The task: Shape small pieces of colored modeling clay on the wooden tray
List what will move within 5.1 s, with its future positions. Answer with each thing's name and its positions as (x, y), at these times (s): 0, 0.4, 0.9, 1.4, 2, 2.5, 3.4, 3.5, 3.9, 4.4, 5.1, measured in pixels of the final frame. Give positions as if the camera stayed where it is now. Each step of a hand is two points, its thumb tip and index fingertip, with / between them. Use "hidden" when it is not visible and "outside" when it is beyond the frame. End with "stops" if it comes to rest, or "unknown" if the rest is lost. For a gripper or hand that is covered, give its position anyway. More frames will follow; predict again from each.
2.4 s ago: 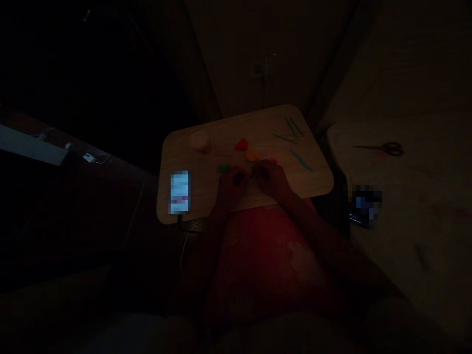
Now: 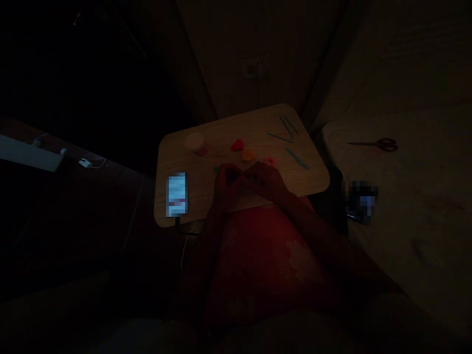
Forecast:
right hand: (244, 182)/(243, 176) (247, 178)/(246, 179) (255, 168)/(249, 165) (253, 168)/(252, 172) (256, 166)/(252, 166) (257, 165)/(255, 175) (258, 165)/(252, 164) (258, 166)/(251, 165) (257, 166)/(250, 165) (255, 167)/(248, 164) (249, 170)/(256, 176)

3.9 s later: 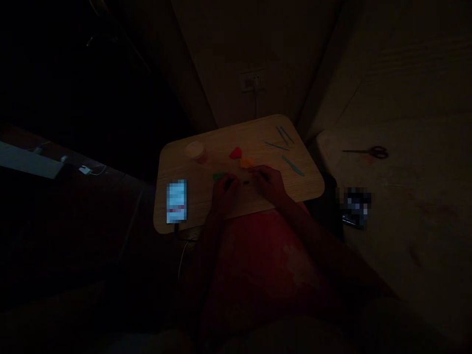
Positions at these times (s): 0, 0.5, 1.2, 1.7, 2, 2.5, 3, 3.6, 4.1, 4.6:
right hand: (255, 173)/(248, 172) (253, 175)/(246, 171) (248, 177)/(254, 183) (254, 173)/(250, 171) (256, 174)/(250, 170) (255, 174)/(251, 168) (253, 174)/(254, 178) (253, 173)/(252, 175) (253, 175)/(247, 173) (253, 174)/(248, 175)

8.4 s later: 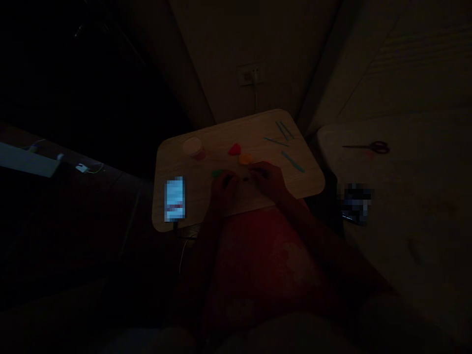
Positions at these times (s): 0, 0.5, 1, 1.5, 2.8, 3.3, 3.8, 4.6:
right hand: (252, 172)/(247, 170) (251, 172)/(247, 170) (251, 170)/(246, 172) (249, 170)/(257, 179) (251, 172)/(247, 171) (250, 173)/(248, 175) (252, 167)/(260, 180) (252, 169)/(255, 177)

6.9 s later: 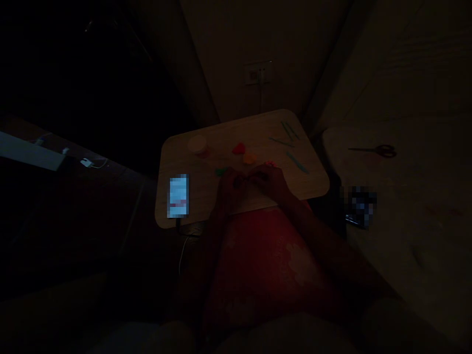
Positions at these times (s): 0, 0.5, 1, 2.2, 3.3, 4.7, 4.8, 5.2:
right hand: (252, 177)/(247, 176) (251, 180)/(245, 177) (252, 179)/(247, 175) (245, 185)/(240, 177) (244, 183)/(246, 183) (251, 174)/(246, 168) (252, 174)/(246, 167) (247, 177)/(249, 179)

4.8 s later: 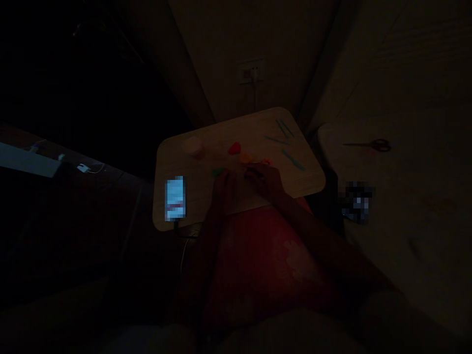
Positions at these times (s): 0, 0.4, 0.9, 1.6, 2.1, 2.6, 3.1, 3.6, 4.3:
right hand: (249, 173)/(242, 167) (244, 177)/(245, 179) (254, 171)/(243, 165) (248, 174)/(244, 175) (248, 174)/(244, 175) (252, 169)/(246, 173) (252, 171)/(244, 170) (257, 164)/(255, 175) (249, 171)/(249, 177)

